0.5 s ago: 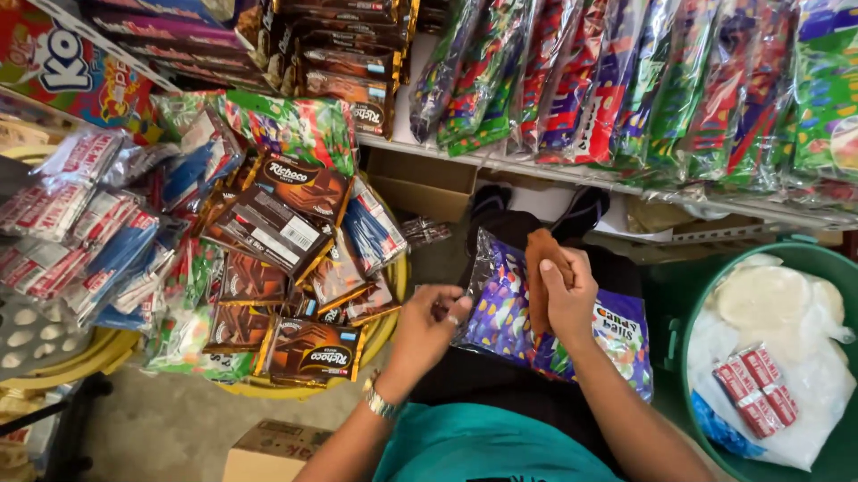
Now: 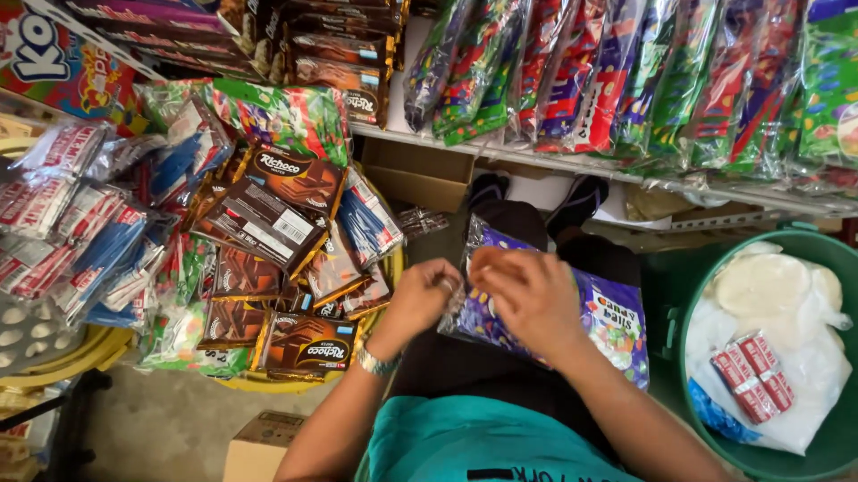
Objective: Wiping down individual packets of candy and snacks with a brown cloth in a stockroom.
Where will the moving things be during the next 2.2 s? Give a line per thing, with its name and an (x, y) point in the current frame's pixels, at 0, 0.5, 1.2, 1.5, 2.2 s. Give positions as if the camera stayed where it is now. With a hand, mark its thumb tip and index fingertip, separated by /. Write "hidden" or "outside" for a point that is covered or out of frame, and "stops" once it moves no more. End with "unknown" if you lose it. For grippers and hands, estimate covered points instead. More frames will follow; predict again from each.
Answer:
brown cloth: (491, 268) (481, 322) (517, 307) (518, 301) (520, 299)
purple jelly candy bag: (556, 308) (569, 306) (572, 327) (570, 325) (565, 319)
left hand: (450, 287)/(460, 287) (455, 275)/(464, 279) (493, 296)/(488, 235) (487, 282)/(486, 233) (491, 289)/(490, 231)
right hand: (489, 292)/(484, 280) (486, 319)/(485, 307) (518, 283)/(525, 257) (523, 276)/(532, 253) (524, 273)/(531, 251)

